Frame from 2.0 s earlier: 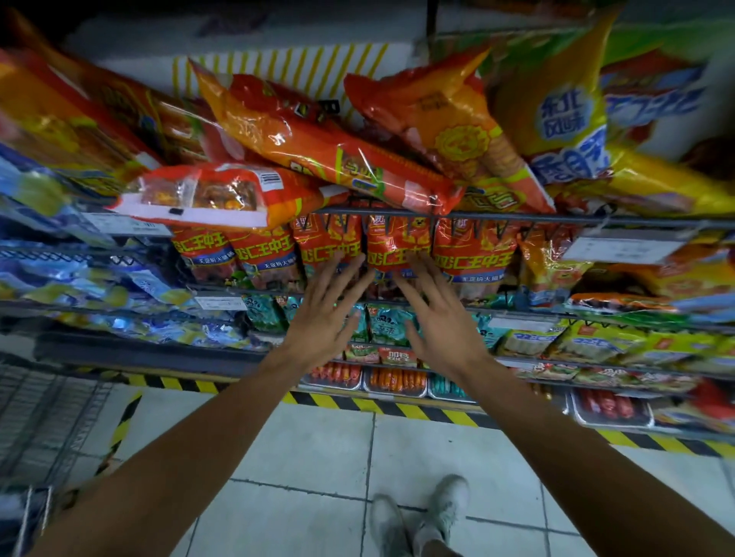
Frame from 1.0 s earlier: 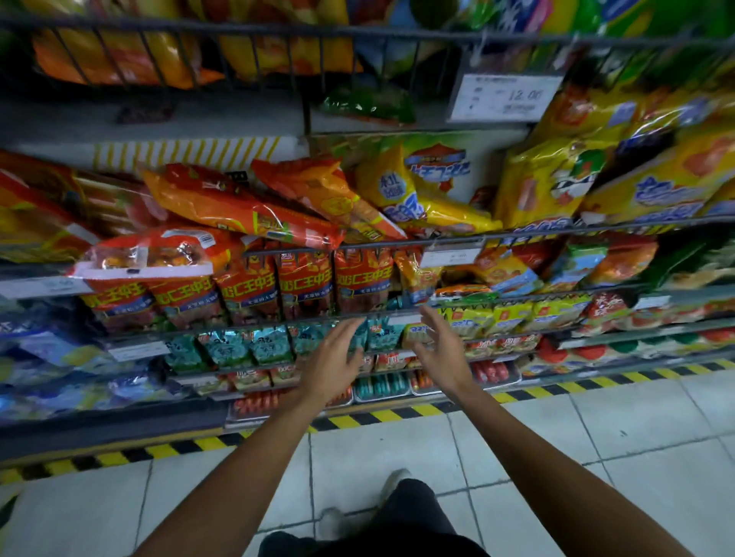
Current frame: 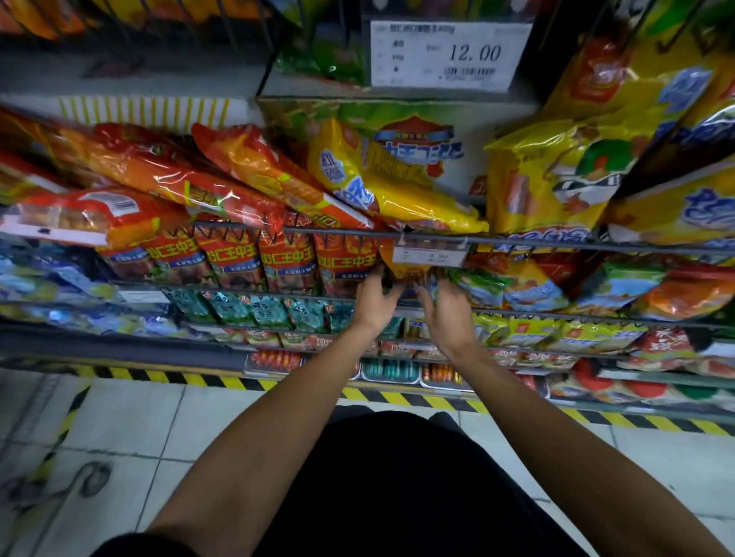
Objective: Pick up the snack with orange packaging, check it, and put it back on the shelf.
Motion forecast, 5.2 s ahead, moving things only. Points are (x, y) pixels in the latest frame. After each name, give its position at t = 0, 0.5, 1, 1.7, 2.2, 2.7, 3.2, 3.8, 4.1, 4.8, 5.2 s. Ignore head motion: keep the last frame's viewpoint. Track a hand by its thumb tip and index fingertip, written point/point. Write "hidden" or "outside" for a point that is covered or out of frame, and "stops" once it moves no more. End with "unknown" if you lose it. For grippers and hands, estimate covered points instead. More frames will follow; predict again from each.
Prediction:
orange and blue lion snack pack: (408, 266) (411, 275) (415, 280) (405, 269) (404, 267) (403, 272) stops
orange and blue lion snack pack: (480, 285) (480, 285) (480, 285) (480, 285) (480, 285) (480, 285) (480, 285) (480, 285) (474, 300) (456, 318) (470, 322)
left hand: (405, 283)/(396, 272) (404, 271)/(389, 254) (393, 292)/(384, 274) (360, 311)/(374, 273) (357, 315)/(375, 275) (371, 295)/(392, 254) (376, 313)/(394, 271) (452, 318)/(457, 274) (459, 310)/(481, 277) (430, 327)/(421, 311) (422, 342)/(415, 310)
right hand: (421, 286)/(432, 293) (436, 275)/(435, 280) (399, 298)/(417, 281) (399, 270)/(424, 266) (398, 275)/(428, 265) (423, 265)/(417, 268) (422, 313)/(437, 291) (495, 334)/(505, 317) (495, 337)/(500, 319) (489, 340)/(478, 325) (497, 340)/(498, 318)

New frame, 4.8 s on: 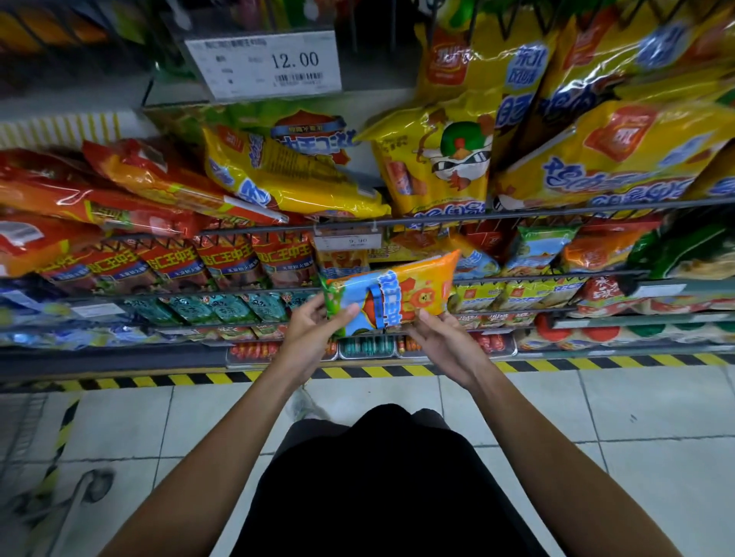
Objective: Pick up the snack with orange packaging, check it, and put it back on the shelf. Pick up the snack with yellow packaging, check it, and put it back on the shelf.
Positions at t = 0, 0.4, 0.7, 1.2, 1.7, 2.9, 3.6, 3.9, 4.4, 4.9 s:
orange and blue lion snack pack: (390, 295) (395, 299) (379, 313) (407, 285) (409, 253) (392, 263) (405, 258) stops
orange and blue lion snack pack: (454, 251) (454, 251) (454, 251) (454, 251) (454, 251) (454, 251) (455, 251) (462, 248) (473, 248) (474, 246)
left hand: (355, 309)/(350, 294) (353, 323)/(349, 293) (376, 335)/(375, 298) (391, 309)/(391, 272) (367, 286)/(362, 265) (361, 311)/(372, 273) (389, 297)/(401, 256) (387, 294)/(402, 255) (389, 293)/(402, 255) (351, 299)/(357, 265)
right hand: (416, 313)/(408, 300) (419, 313)/(426, 291) (402, 332)/(411, 306) (416, 308)/(418, 291) (410, 276)/(419, 270) (406, 259)/(414, 268) (449, 260)/(472, 239) (469, 239)/(481, 228) (483, 262)/(502, 248) (402, 264)/(418, 256)

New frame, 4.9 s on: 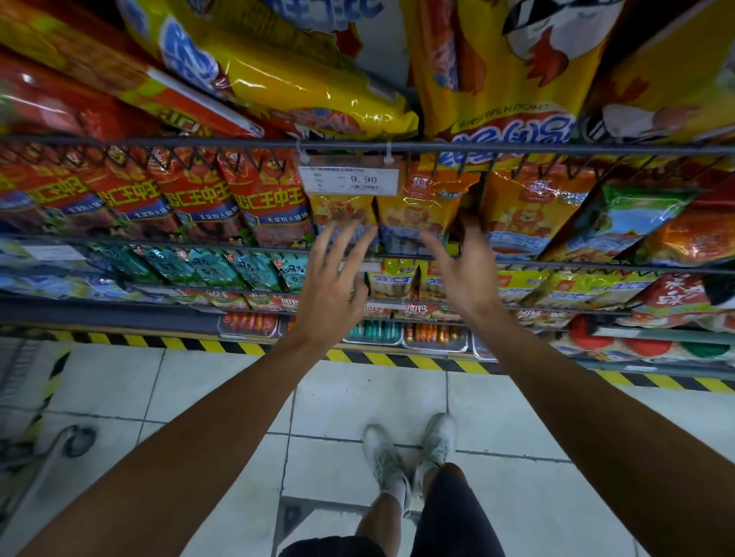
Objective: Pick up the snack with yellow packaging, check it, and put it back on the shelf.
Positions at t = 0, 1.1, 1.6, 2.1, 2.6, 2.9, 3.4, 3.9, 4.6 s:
orange and blue lion snack pack: (528, 211) (528, 211) (528, 211) (528, 211) (526, 213) (522, 212) (507, 212) (502, 212) (513, 207)
left hand: (352, 269)/(363, 223) (362, 256)/(364, 198) (371, 262)/(391, 208) (419, 278)/(439, 236) (478, 265)/(467, 210) (486, 263)/(471, 205) (476, 256)/(458, 205) (457, 268)/(448, 218) (439, 276)/(475, 214)
right hand: (424, 228)/(446, 221) (432, 223)/(438, 239) (439, 227)/(444, 239) (527, 278)/(539, 246) (543, 237)/(553, 225) (555, 229)/(557, 221) (535, 227)/(534, 225) (528, 229)/(527, 228) (534, 222)/(529, 232)

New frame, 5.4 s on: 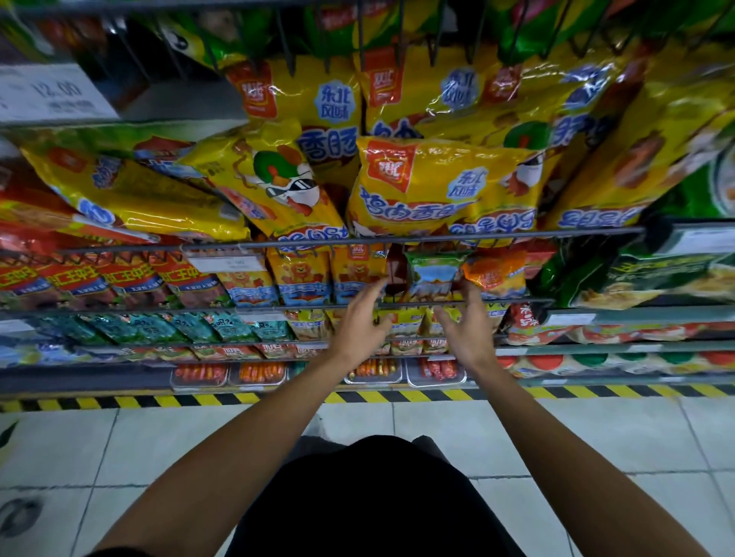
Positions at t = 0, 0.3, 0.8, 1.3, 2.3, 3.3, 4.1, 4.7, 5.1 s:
orange and blue lion snack pack: (433, 273) (434, 274) (435, 285) (402, 309) (391, 358) (441, 313) (418, 283) (420, 273) (423, 272)
left hand: (391, 313)/(387, 275) (429, 287)/(398, 261) (418, 298)/(413, 276) (369, 335)/(362, 315) (389, 383)/(383, 361) (422, 347)/(419, 316) (374, 317)/(378, 284) (367, 320)/(374, 282) (362, 316)/(368, 276)
right hand: (436, 305)/(463, 281) (446, 290)/(461, 272) (448, 309)/(465, 275) (436, 346)/(442, 322) (427, 338)/(439, 288) (438, 331)/(442, 310) (415, 298)/(417, 278) (422, 273)/(435, 294) (427, 272)/(447, 296)

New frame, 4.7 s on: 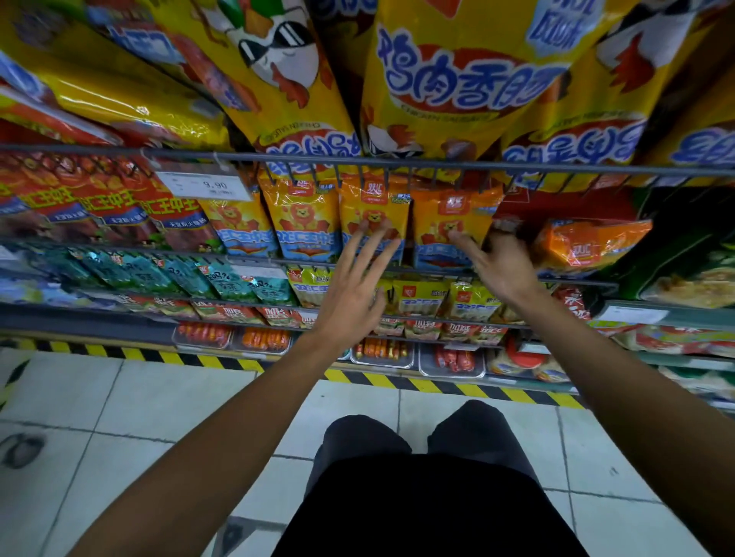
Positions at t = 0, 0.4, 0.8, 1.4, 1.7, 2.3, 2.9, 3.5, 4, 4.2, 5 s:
orange and blue lion snack pack: (587, 245) (587, 245) (587, 245) (587, 245) (587, 245) (576, 242) (548, 291) (571, 313) (599, 244) (572, 234) (553, 227)
left hand: (377, 283)/(391, 235) (373, 279)/(384, 226) (375, 273)/(389, 215) (413, 275)/(434, 221) (478, 297)/(493, 249) (573, 262)/(547, 217) (542, 251)/(539, 248) (528, 356)/(523, 330) (481, 294)/(492, 244) (491, 291)/(498, 243) (506, 257)/(495, 224)
right hand: (454, 229)/(467, 259) (460, 229)/(482, 263) (455, 229)/(475, 272) (477, 247)/(469, 252) (574, 303)/(581, 285) (586, 273)/(599, 230) (548, 315)/(537, 267) (571, 333)/(568, 309) (572, 281)/(592, 238) (554, 263)/(571, 233) (562, 237)/(565, 267)

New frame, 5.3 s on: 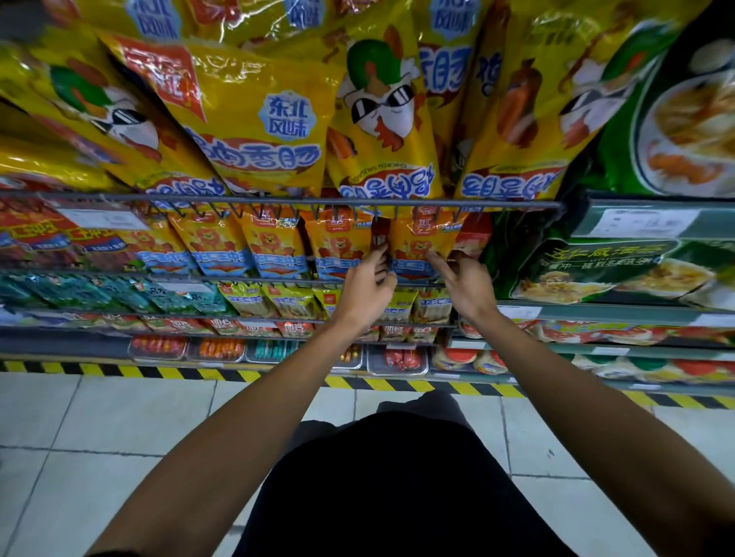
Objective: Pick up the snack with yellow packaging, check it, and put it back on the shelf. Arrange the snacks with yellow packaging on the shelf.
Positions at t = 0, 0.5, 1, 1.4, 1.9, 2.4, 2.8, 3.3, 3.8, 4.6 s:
orange and blue lion snack pack: (423, 242) (453, 245) stops
yellow chicken sausage bag: (551, 101) (551, 101) (551, 101) (551, 101) (551, 101) (542, 108) (523, 125) (541, 113) (514, 38) outside
left hand: (393, 274)/(381, 244) (421, 274)/(411, 248) (424, 285)/(419, 243) (379, 295)/(385, 257) (424, 228)/(454, 174) (522, 149)/(464, 71) (531, 148)/(476, 138) (544, 137)/(484, 129) (515, 64)/(466, 65) (601, 129)/outside
right hand: (429, 255)/(454, 282) (461, 255)/(482, 289) (468, 258)/(472, 280) (468, 281)/(475, 271) (558, 192)/(587, 155) (571, 124)/(632, 65) (566, 150)/(610, 98) (580, 140)/(625, 94) (572, 208)/(557, 193) outside

